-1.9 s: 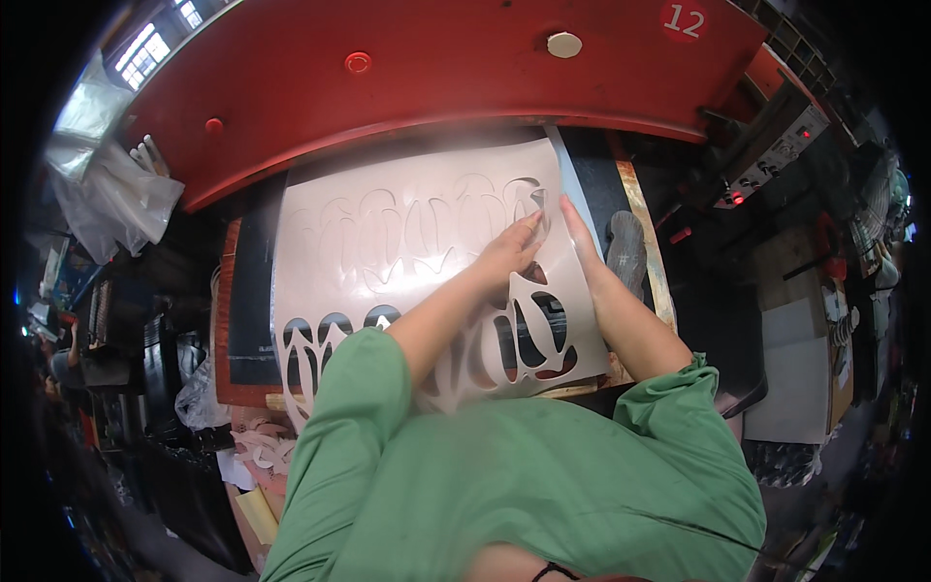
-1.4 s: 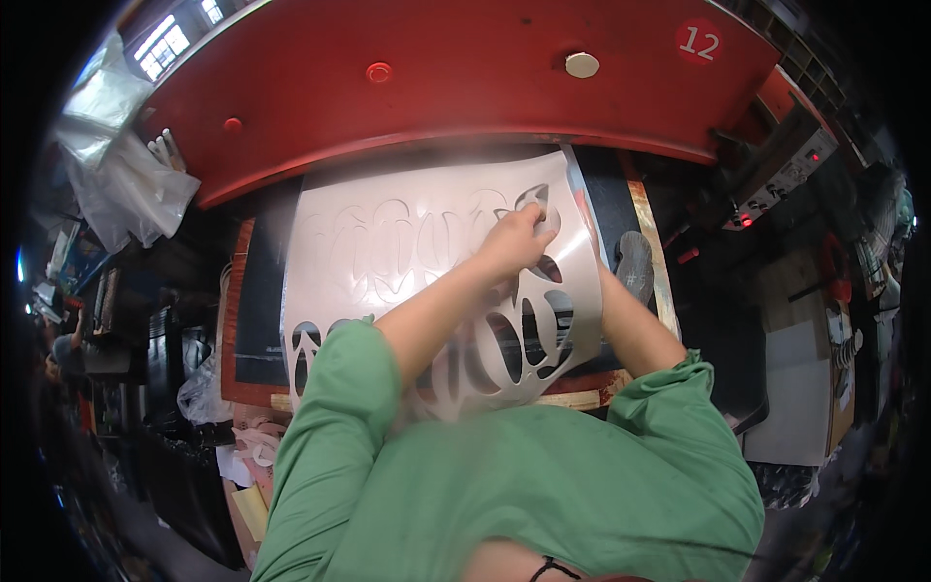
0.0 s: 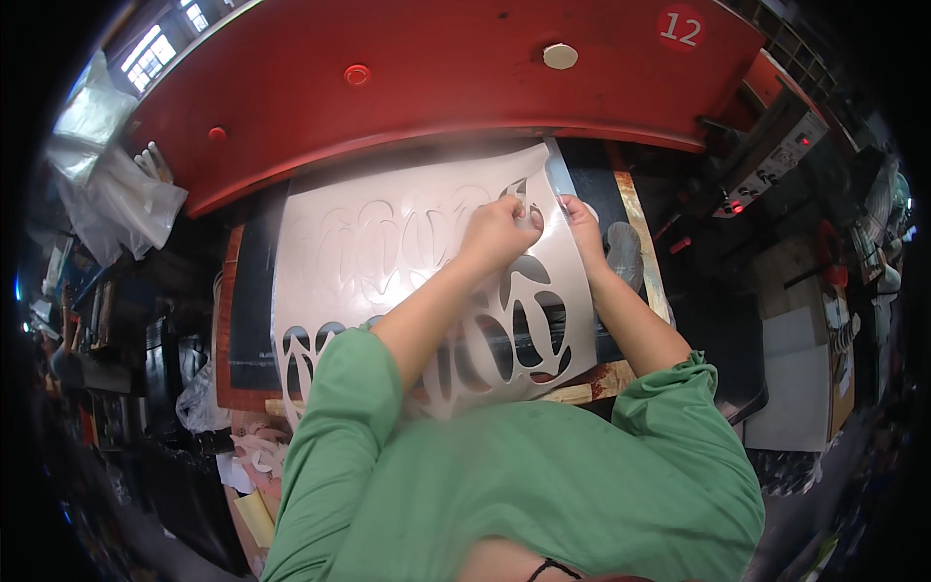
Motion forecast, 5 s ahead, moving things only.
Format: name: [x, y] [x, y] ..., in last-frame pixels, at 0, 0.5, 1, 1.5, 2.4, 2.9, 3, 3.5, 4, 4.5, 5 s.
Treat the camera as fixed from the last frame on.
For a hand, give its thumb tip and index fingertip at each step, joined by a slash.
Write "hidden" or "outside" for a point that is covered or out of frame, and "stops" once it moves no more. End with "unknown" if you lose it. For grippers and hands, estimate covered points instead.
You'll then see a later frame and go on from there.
left hand: [538, 223]/[520, 218] [537, 223]/[510, 217] [517, 212]/[504, 213] [528, 214]/[513, 214] [516, 204]/[512, 202] [515, 205]/[511, 209] [514, 208]/[510, 213] [512, 215]/[511, 212] [504, 204]/[500, 207] [516, 197]/[517, 200] [485, 255]/[472, 215]
right hand: [536, 215]/[541, 201] [541, 205]/[529, 201] [552, 196]/[541, 195] [525, 210]/[515, 197] [529, 219]/[515, 206] [533, 212]/[515, 219] [532, 218]/[516, 225] [523, 213]/[517, 208] [537, 247]/[525, 248] [525, 196]/[518, 197] [505, 207]/[492, 205]

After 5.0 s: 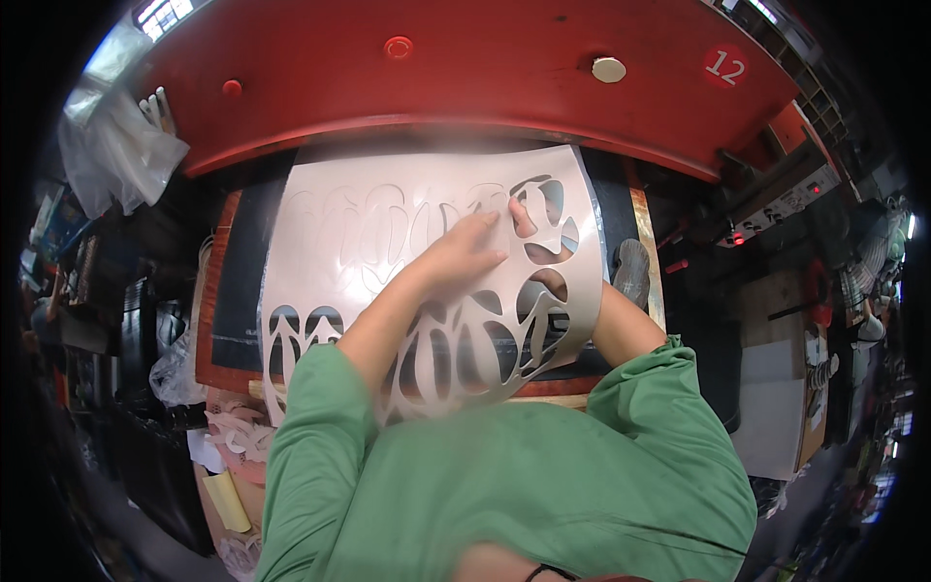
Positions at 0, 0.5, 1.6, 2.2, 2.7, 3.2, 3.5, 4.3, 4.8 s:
left hand: [501, 255]/[490, 211] [499, 244]/[488, 205] [484, 233]/[493, 195] [494, 236]/[500, 206] [484, 225]/[496, 207] [488, 224]/[486, 190] [492, 232]/[488, 185] [482, 220]/[484, 175] [480, 211]/[485, 196]
right hand: [525, 208]/[511, 205] [522, 199]/[510, 195] [515, 196]/[497, 194] [522, 188]/[504, 187] [506, 174]/[493, 170] [501, 199]/[486, 190] [509, 201]/[493, 197] [511, 209]/[495, 207] [501, 199]/[492, 198]

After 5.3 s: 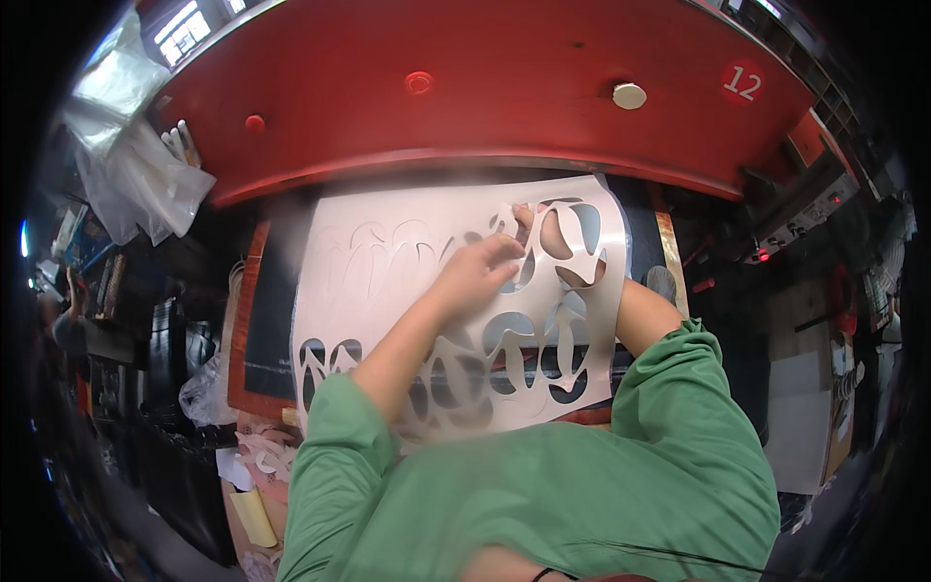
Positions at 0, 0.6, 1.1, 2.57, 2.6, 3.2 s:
pale pink die-cut sheet: [454, 298] [449, 292] [440, 307] [438, 307] [438, 307] [430, 289]
left hand: [512, 268]/[516, 253] [482, 226]/[474, 209] [445, 299]/[440, 263] [453, 271]/[441, 235] [451, 268]/[443, 235] [419, 221]/[425, 216]
right hand: [518, 206]/[518, 220] [510, 219]/[486, 233] [489, 259]/[466, 265] [497, 250]/[477, 248] [497, 248]/[478, 244] [503, 224]/[484, 219]

